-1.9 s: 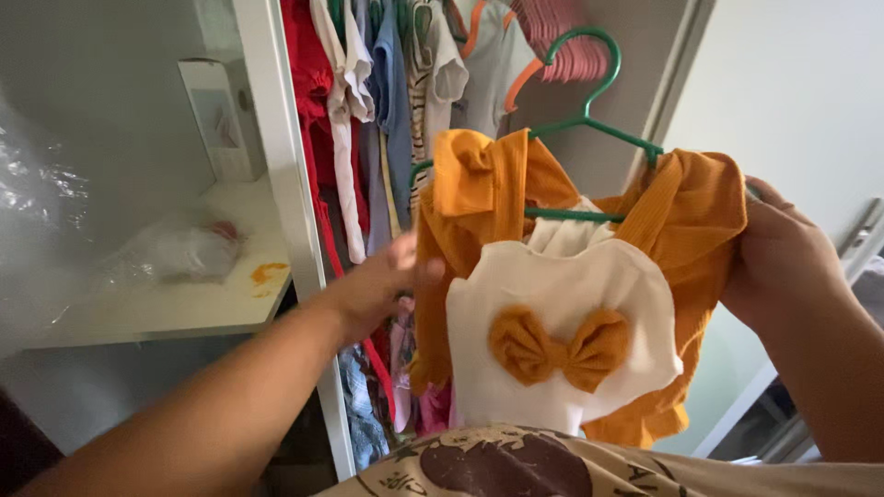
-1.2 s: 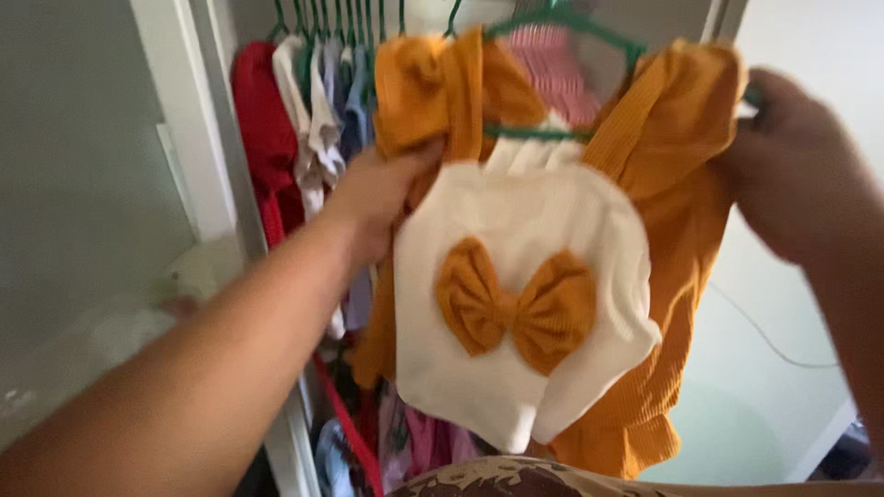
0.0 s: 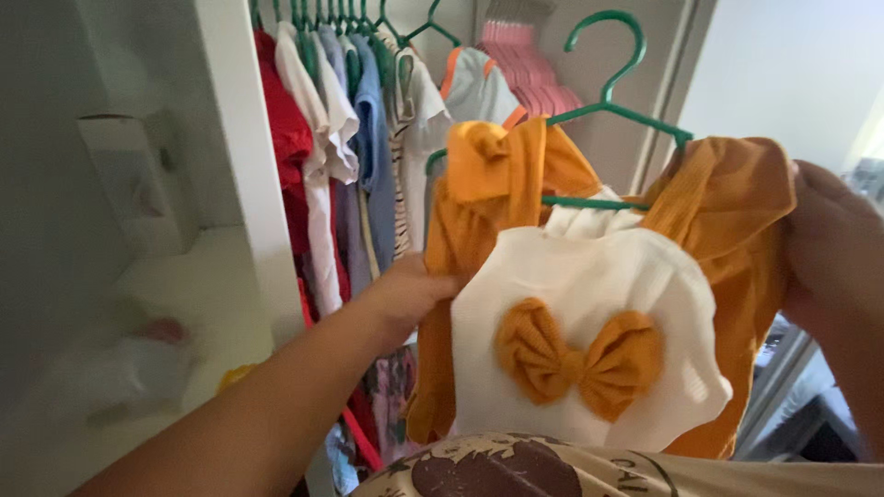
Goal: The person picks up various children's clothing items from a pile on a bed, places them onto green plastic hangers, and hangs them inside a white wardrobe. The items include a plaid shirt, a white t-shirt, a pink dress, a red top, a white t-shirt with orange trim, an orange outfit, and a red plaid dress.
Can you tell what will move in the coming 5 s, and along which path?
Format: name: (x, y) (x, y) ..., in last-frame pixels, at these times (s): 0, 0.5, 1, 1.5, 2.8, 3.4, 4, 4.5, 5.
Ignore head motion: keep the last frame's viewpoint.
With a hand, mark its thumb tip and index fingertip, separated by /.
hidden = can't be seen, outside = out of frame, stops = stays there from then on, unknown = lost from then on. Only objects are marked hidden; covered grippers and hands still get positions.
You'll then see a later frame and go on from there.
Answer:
orange and white bow outfit on green hanger: (587, 304) (688, 251) (715, 260) (726, 256) (546, 155) (514, 153) (534, 187) (534, 187) hidden
bunch of pink hangers: (525, 69) (525, 69) (512, 71) (492, 73) (466, 75) (457, 88) (457, 88) (457, 88) hidden
left hand: (478, 283)/(491, 269) (506, 230)/(513, 207) (513, 105)/(522, 140) (490, 106)/(505, 96) (444, 134)/(468, 180) (438, 149)/(467, 194) (486, 201)/(518, 245) (657, 284)/(684, 337) outside
right hand: (782, 160)/(741, 162) (867, 124)/(823, 133) outside outside (583, 52)/(599, 41) (562, 98)/(585, 55) (581, 223)/(601, 200) (784, 356)/(812, 327) outside

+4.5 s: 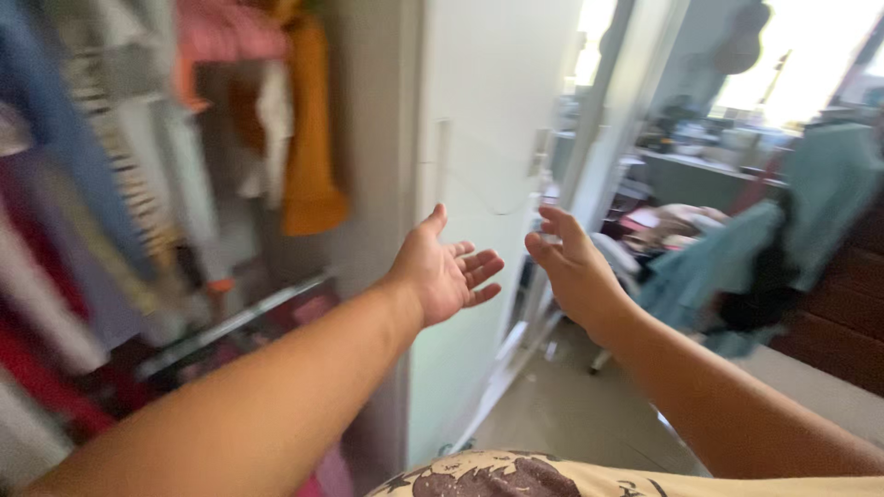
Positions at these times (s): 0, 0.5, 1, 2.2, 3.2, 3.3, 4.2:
left hand: (440, 206)/(469, 248) (700, 252)/(725, 299) outside unknown
right hand: (533, 240)/(544, 213) outside outside unknown

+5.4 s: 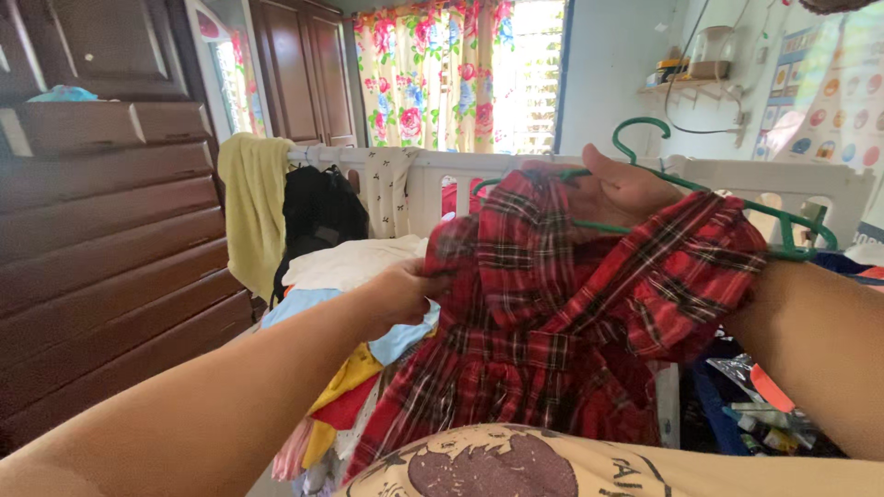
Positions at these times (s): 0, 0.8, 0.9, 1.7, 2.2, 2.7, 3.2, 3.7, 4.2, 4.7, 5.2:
red plaid dress on green hanger: (552, 318) (434, 346) (402, 359) outside hidden hidden hidden hidden hidden hidden hidden
left hand: (451, 283)/(457, 279) (375, 260)/(359, 269) (331, 268)/(307, 267) unknown
right hand: (583, 145)/(528, 175) (388, 202)/(420, 197) (371, 206)/(398, 206) outside unknown

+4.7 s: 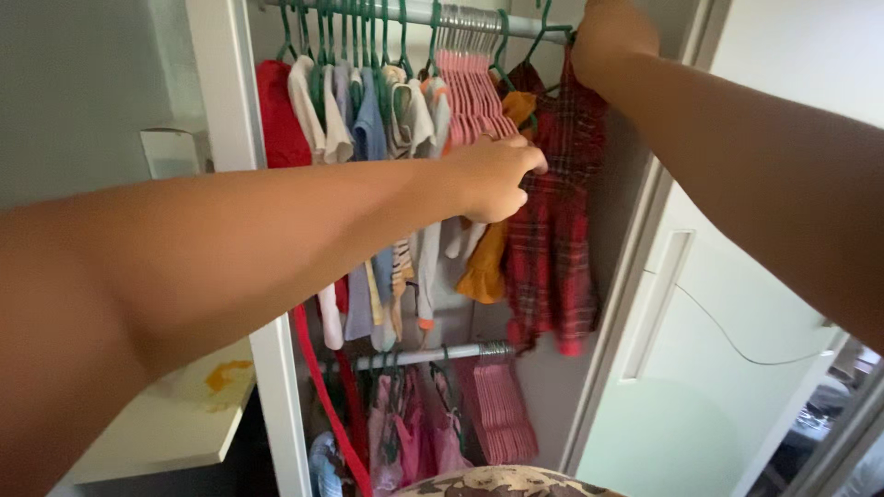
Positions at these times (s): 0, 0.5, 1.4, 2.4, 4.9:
orange and white bow outfit on green hanger: (486, 235) (483, 214) (483, 214) hidden hidden
red plaid dress on green hanger: (555, 200) (540, 225) (596, 246) hidden hidden
left hand: (516, 197)/(539, 165) (518, 259)/(525, 239) outside/(838, 380) unknown
right hand: (588, 46)/(601, 37) (582, 106)/(592, 96) outside unknown

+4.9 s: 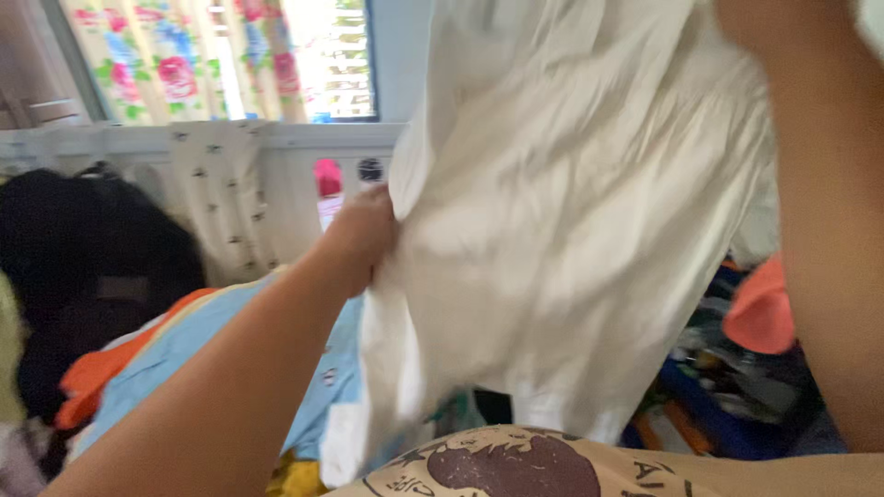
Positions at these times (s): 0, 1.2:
white ruffled garment on green hanger: (552, 207) (578, 304)
left hand: (407, 201)/(425, 199) (544, 77)/(521, 95)

